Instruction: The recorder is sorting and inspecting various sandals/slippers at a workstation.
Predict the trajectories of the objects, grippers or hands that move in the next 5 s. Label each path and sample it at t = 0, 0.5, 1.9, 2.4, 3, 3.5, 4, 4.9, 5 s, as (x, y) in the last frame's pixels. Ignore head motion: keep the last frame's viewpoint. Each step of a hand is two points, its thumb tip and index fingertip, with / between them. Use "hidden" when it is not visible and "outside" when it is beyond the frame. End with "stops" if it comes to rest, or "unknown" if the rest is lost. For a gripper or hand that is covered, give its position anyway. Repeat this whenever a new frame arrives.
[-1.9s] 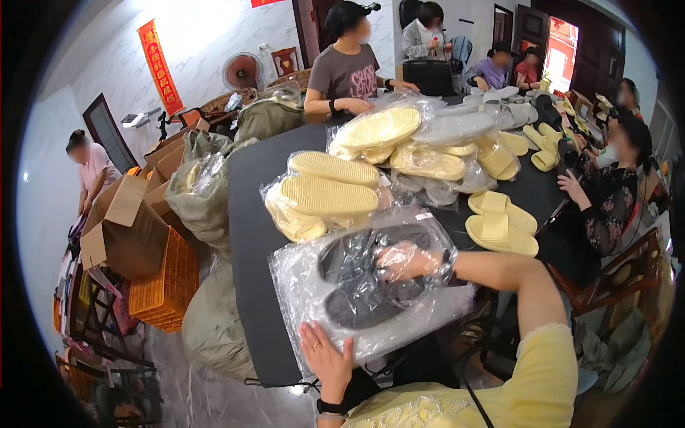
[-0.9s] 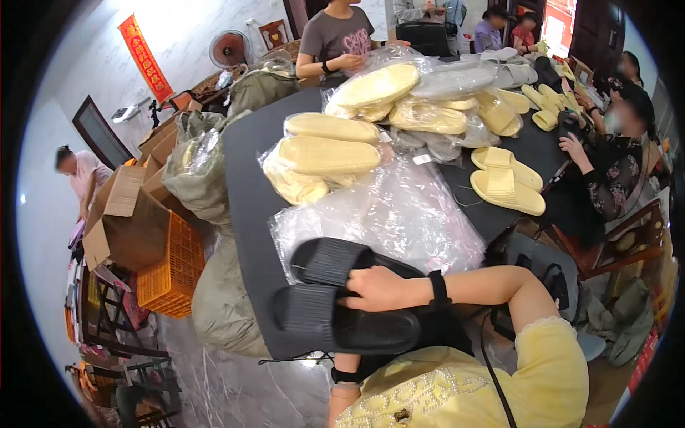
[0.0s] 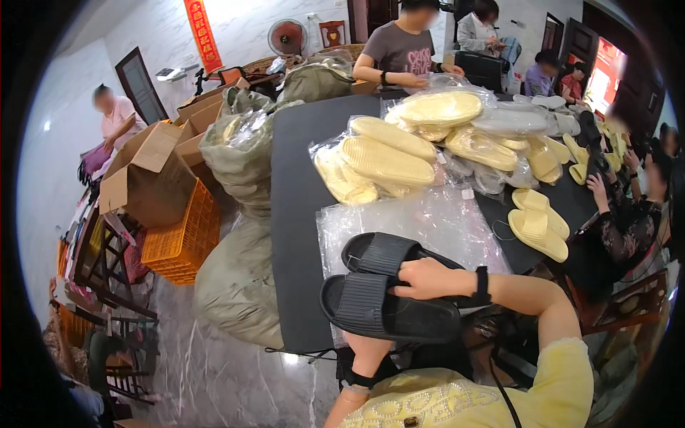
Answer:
pair of black slippers: (391, 289) (377, 253) (432, 247) (444, 278) (504, 234) (509, 237) stops
left hand: (403, 315)/(379, 294) (403, 314)/(368, 300) (399, 326)/(368, 302) (396, 328)/(362, 303) (392, 328)/(361, 302) (395, 325)/(364, 301) (392, 322)/(366, 305) (387, 323)/(367, 303) unknown
right hand: (396, 290)/(407, 280) (377, 254)/(388, 248) (435, 245)/(446, 245) (452, 281)/(462, 277) (508, 232)/(518, 227) (459, 263)/(441, 261) (464, 260)/(444, 257) (457, 265)/(439, 261) (459, 265)/(440, 261)

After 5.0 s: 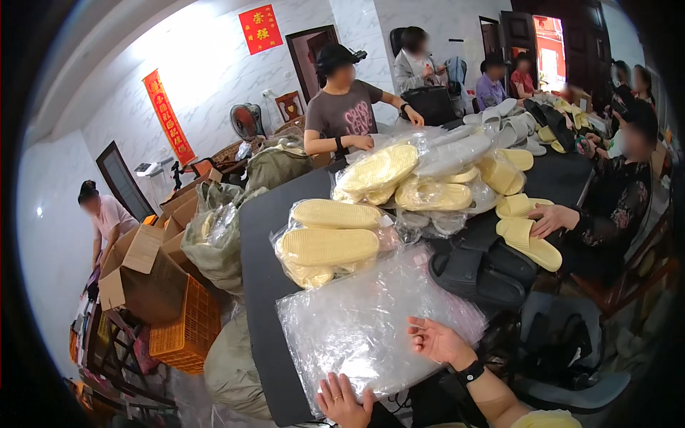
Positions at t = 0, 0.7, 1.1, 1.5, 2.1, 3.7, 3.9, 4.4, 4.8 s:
right hand: (429, 322)/(409, 323) (430, 322)/(410, 323) (421, 328)/(401, 331) (418, 338)/(398, 342) (423, 336)/(399, 329) (413, 416)/(414, 405) (413, 426)/(412, 422) (421, 418)/(417, 412) (471, 396)/(473, 390)

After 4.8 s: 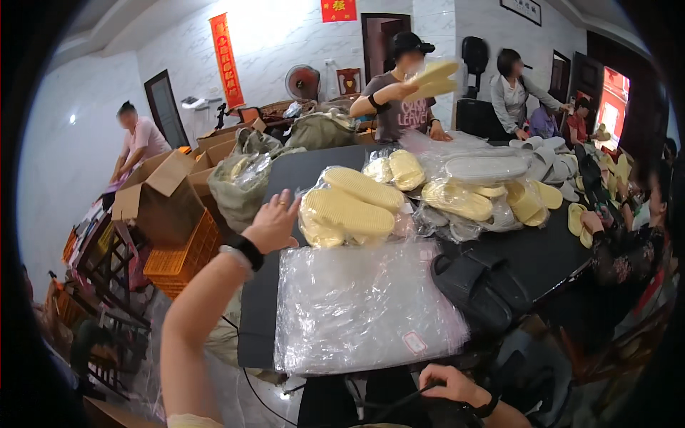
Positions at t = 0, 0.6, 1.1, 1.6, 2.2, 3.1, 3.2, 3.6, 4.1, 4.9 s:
pair of yellow slippers: (353, 203) (348, 202) (324, 132) (371, 319) (366, 304) (348, 302) (339, 302) (349, 316) stops
clear plastic bag: (361, 204) (356, 204) (336, 121) (381, 296) (382, 293) (365, 297) (360, 298) (366, 306) stops
left hand: (293, 247)/(298, 200) (307, 217)/(321, 199) (242, 176)/(240, 152) (281, 317)/(290, 305) (285, 261)/(291, 265) (276, 255)/(279, 261) (272, 254)/(275, 258) (306, 355)/(291, 318) (327, 357)/(296, 337) (333, 358)/(299, 338)
right hand: (424, 397)/(428, 392) (447, 425)/(446, 423) (424, 394)/(418, 370) (434, 299)/(419, 291) (435, 306)/(420, 300) (466, 283)/(465, 283) (466, 294)/(465, 295) (466, 296)/(464, 298) (438, 294)/(438, 290) (403, 281)/(391, 258)

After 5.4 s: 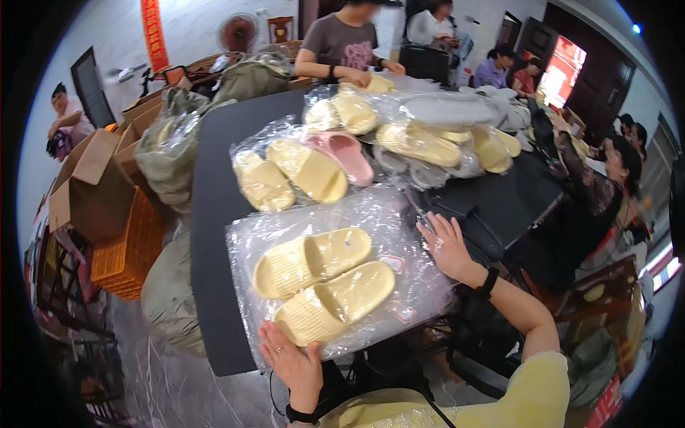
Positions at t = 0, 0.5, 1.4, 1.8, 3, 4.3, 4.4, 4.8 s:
pair of yellow slippers: (324, 284) (324, 284) (315, 291) (323, 283) (280, 338) (316, 251) (324, 254) (388, 254)
left hand: (315, 340)/(271, 324) (314, 341)/(272, 324) (277, 343)/(257, 329) (290, 344)/(264, 330) (302, 357)/(287, 341) (324, 340)/(281, 317) (324, 341)/(281, 319) (318, 342)/(278, 318)
right hand: (424, 253)/(422, 225) (471, 233)/(470, 216) (352, 298)/(326, 275) (321, 294)/(306, 277) (285, 333)/(264, 320) (313, 249)/(317, 247) (322, 253)/(326, 250) (388, 251)/(392, 247)

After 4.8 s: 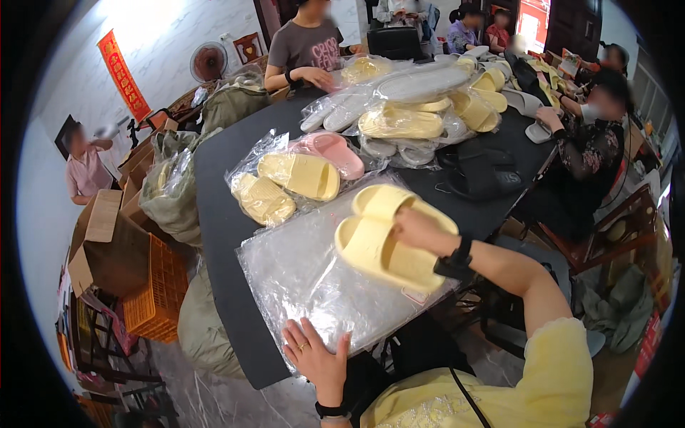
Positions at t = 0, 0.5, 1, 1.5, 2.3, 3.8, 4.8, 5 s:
pair of yellow slippers: (394, 238) (452, 200) (455, 197) (462, 188) stops
bagged pair of yellow slippers: (474, 110) (474, 110) (474, 110) (474, 110) (470, 83) (316, 303) (352, 260) (344, 261)
left hand: (345, 337)/(303, 322) (345, 336)/(302, 322) (346, 335)/(302, 321) (346, 337)/(301, 323) (338, 344)/(298, 329) (342, 332)/(304, 318) (306, 315)/(301, 316) (283, 319)/(282, 318)
right hand: (394, 235)/(397, 230) (456, 195)/(457, 188) (460, 178)/(459, 173) (443, 123)/(461, 119) (460, 109)/(468, 103) (387, 212)/(387, 187) (371, 225)/(378, 217) (372, 216)/(372, 214)

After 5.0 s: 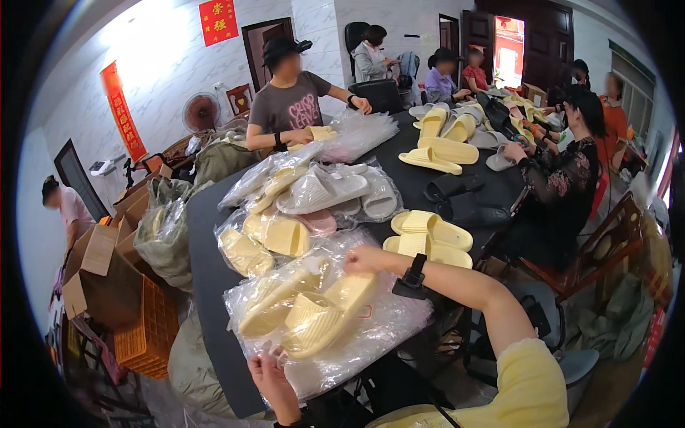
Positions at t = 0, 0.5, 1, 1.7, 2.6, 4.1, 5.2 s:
bagged pair of yellow slippers: (310, 305) (326, 308) (312, 317) (305, 328) (293, 333) (281, 330) (310, 321)
left hand: (264, 356)/(264, 355) (257, 377)/(256, 363) (262, 365)/(253, 358) (267, 368)/(253, 359) (276, 365)/(256, 352) (270, 362)/(274, 370) (253, 369)/(261, 371)
right hand: (345, 268)/(346, 266) (374, 267)/(377, 264) (391, 270)/(398, 268) (319, 269)/(334, 266) (254, 295)/(257, 289) (256, 255)/(261, 253) (383, 279)/(377, 280)

